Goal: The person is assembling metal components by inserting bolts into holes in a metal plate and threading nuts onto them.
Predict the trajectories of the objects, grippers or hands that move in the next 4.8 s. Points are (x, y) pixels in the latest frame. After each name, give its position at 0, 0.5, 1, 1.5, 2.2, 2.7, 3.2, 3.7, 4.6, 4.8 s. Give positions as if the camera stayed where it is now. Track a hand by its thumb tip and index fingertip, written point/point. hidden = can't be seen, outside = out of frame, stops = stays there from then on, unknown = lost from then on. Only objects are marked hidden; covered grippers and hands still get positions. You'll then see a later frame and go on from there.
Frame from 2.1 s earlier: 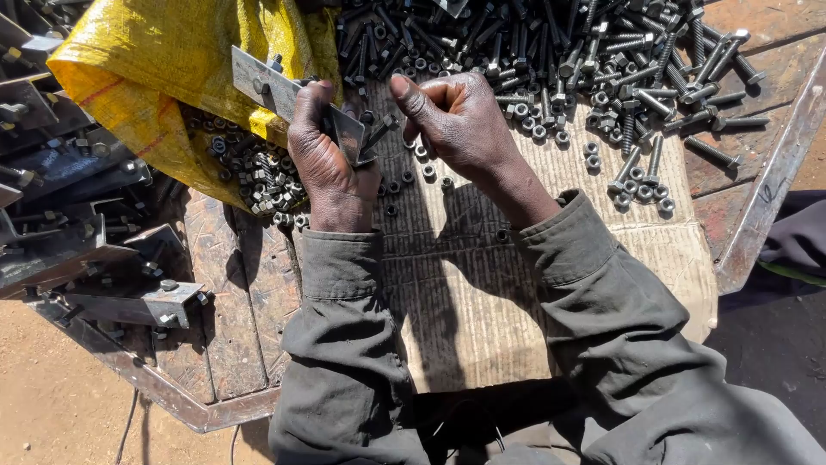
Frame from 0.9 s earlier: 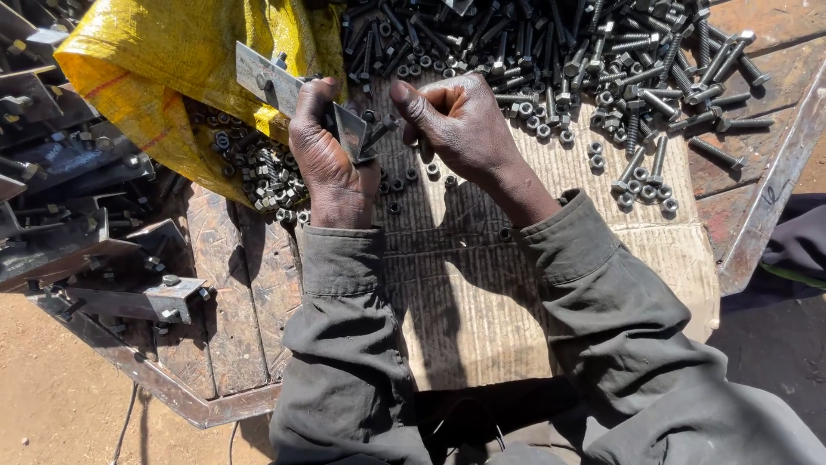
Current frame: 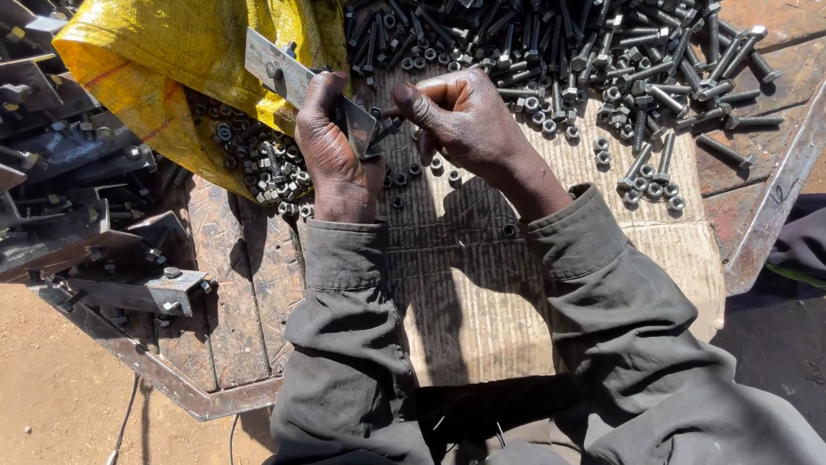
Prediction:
steel angle bracket with bolts: (307, 93) (314, 91) (280, 131) (120, 285) (143, 273) stops
steel angle bracket with bolts: hidden hidden hidden hidden outside outside (402, 129) (406, 139) (397, 135) (390, 137)
handful of steel nuts: hidden hidden hidden hidden (523, 81) (529, 53) hidden hidden hidden hidden
left hand: (339, 73)/(338, 71) (345, 77)/(339, 89) (310, 120)/(297, 116) (143, 252)/(103, 281) outside outside (347, 37)/(375, 47) (368, 49)/(412, 45) (366, 55)/(408, 65) (367, 55)/(403, 64)
right hand: (395, 83)/(405, 130) (402, 75)/(411, 129) (408, 69)/(418, 127) (401, 87)/(408, 136) (522, 12)/(518, 24) outside/(493, 6) (440, 59)/(436, 51) (428, 59)/(433, 47) (464, 13)/(434, 60) (460, 13)/(444, 94)

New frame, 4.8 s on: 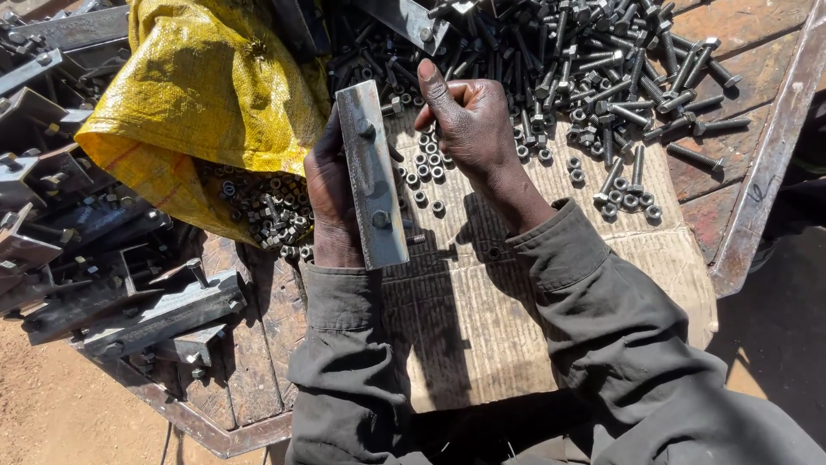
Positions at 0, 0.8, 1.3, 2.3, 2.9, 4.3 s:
steel angle bracket with bolts: (372, 174) (375, 170) (371, 174) (344, 172) stops
left hand: (344, 106)/(377, 110) (340, 110)/(367, 111) (341, 108)/(376, 117) (325, 117)/(345, 114) (323, 122)/(340, 115) (316, 120)/(330, 134)
right hand: (418, 65)/(415, 133) (409, 79)/(400, 124) (409, 76)/(405, 134) (391, 140)/(404, 141) (402, 97)/(395, 148) (385, 140)/(379, 133)

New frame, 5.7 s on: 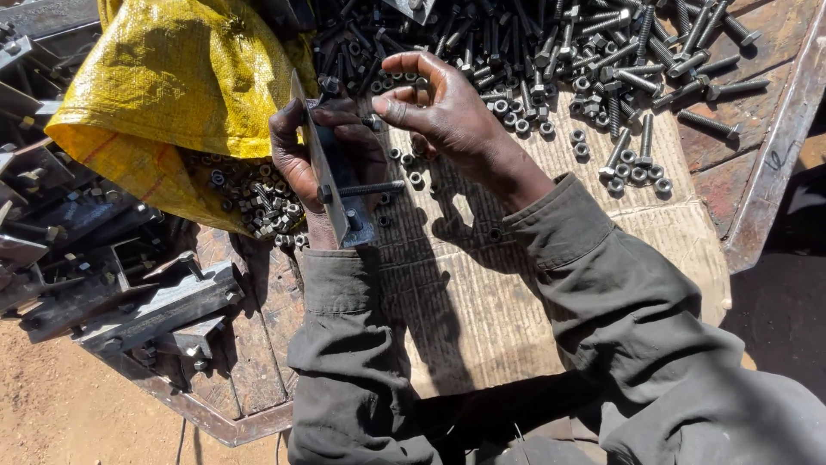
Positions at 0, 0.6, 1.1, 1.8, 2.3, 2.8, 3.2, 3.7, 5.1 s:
steel angle bracket with bolts: (330, 161) (333, 162) (332, 162) (367, 92) (310, 73) (268, 90) (277, 90) stops
left hand: (293, 107)/(311, 106) (295, 108)/(314, 114) (297, 104)/(312, 104) (363, 94)/(372, 116) (287, 97)/(305, 89) (336, 130)/(313, 128) (335, 133)/(310, 119) (342, 137)/(318, 143) (340, 123)/(322, 118)
right hand: (375, 105)/(381, 70) (378, 90)/(381, 114) (375, 87)/(388, 115) (397, 92)/(389, 96) (422, 128)/(416, 144) (354, 131)/(357, 124) (357, 130)/(358, 122) (360, 100)/(387, 150) (354, 104)/(384, 167)

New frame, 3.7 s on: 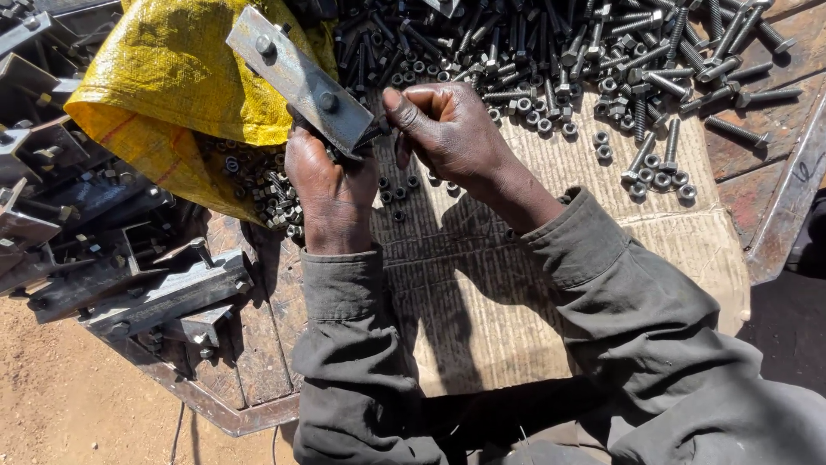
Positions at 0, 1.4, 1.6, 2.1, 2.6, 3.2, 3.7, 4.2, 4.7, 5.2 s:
steel angle bracket with bolts: (301, 80) (300, 78) (335, 73) (316, 90) (317, 98) (318, 103) (305, 106) (311, 100) (314, 105) (216, 128)
handful of steel nuts: hidden hidden hidden hidden (436, 104) (436, 124) (438, 123) hidden hidden hidden
left hand: (360, 130)/(335, 136) (358, 116)/(340, 111) (305, 77)/(343, 85) (351, 97)/(343, 76) (325, 95)/(345, 72) (297, 107)/(306, 107) (304, 102)/(317, 82) (310, 99)/(320, 94) (312, 97)/(333, 78) (259, 123)/(241, 105)
right hand: (381, 93)/(405, 146) (374, 97)/(401, 163) (383, 105)/(387, 117) (424, 80)/(415, 77) (397, 96)/(396, 101) (412, 61)/(384, 82) (411, 57)/(392, 83) (407, 67)/(385, 104) (393, 74)/(406, 139) (393, 83)/(407, 141)

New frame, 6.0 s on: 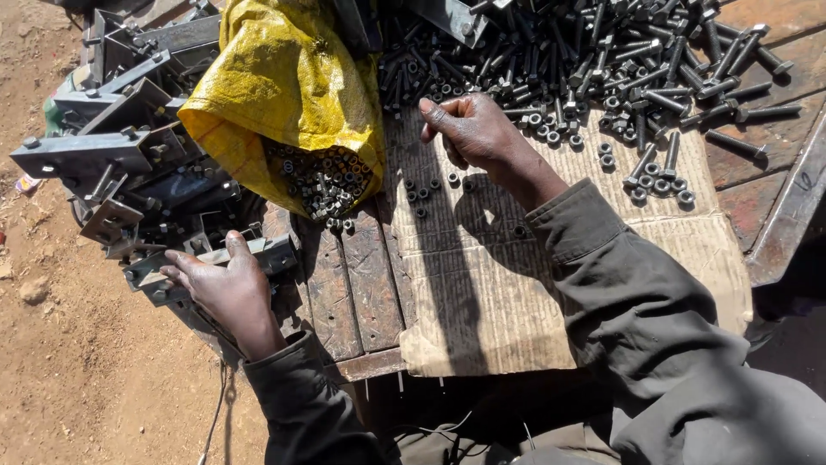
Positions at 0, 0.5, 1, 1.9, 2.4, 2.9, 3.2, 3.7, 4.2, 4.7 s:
steel angle bracket with bolts: (445, 17) (445, 17) outside (365, 149) (384, 160) (391, 162) (395, 163) (400, 162) (406, 163) (407, 161)
handful of steel nuts: hidden hidden hidden (464, 120) (469, 117) (469, 108) (469, 101) (474, 120) (467, 121) hidden
left hand: (233, 236)/(170, 248) (426, 34)/(418, 33) (406, 24)/(401, 20) (355, 126)/(369, 120) (351, 108)/(366, 113) (357, 108)/(388, 111) (361, 109)/(401, 102) (365, 103)/(414, 99) (375, 104)/(423, 105) (375, 105)/(416, 100)
right hand: (419, 101)/(424, 138) (465, 56)/(456, 100) (473, 43)/(462, 88) (450, 159)/(452, 134) (459, 154)/(451, 145) (463, 132)/(462, 115) (471, 89)/(456, 77) (448, 75)/(439, 93) (445, 73)/(428, 96) (427, 109)/(443, 104)

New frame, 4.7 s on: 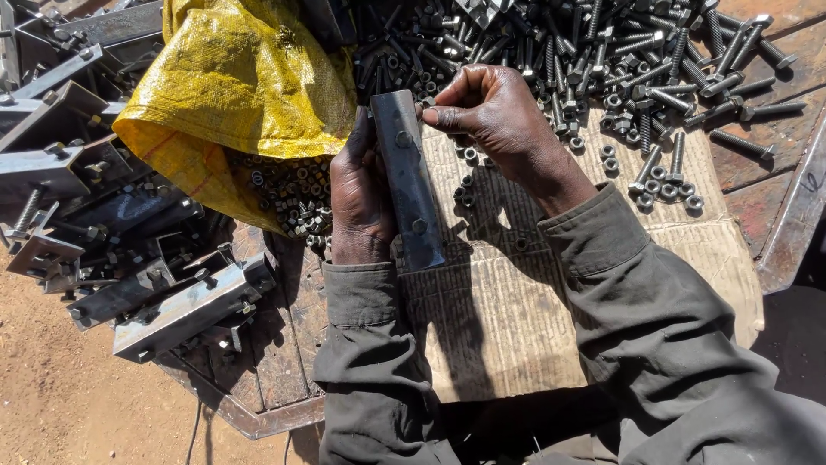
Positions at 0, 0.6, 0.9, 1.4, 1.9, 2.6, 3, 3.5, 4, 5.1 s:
steel angle bracket with bolts: (407, 180) (409, 182) (402, 181) (395, 185) (396, 184) (400, 182) (397, 184) (398, 181) (396, 184) (376, 180)
left hand: (362, 112)/(408, 102) (363, 114)/(401, 106) (358, 114)/(402, 101) (352, 116)/(386, 110) (354, 116)/(386, 109) (356, 116)/(390, 110) (355, 114)/(389, 111) (354, 112)/(403, 103) (355, 116)/(396, 109) (366, 125)/(377, 129)
right hand: (421, 114)/(439, 108) (420, 83)/(425, 131) (425, 76)/(416, 121) (416, 78)/(423, 132) (421, 76)/(410, 110) (422, 79)/(412, 115) (424, 76)/(410, 119) (415, 87)/(406, 126) (416, 86)/(411, 133) (411, 136)/(410, 141)

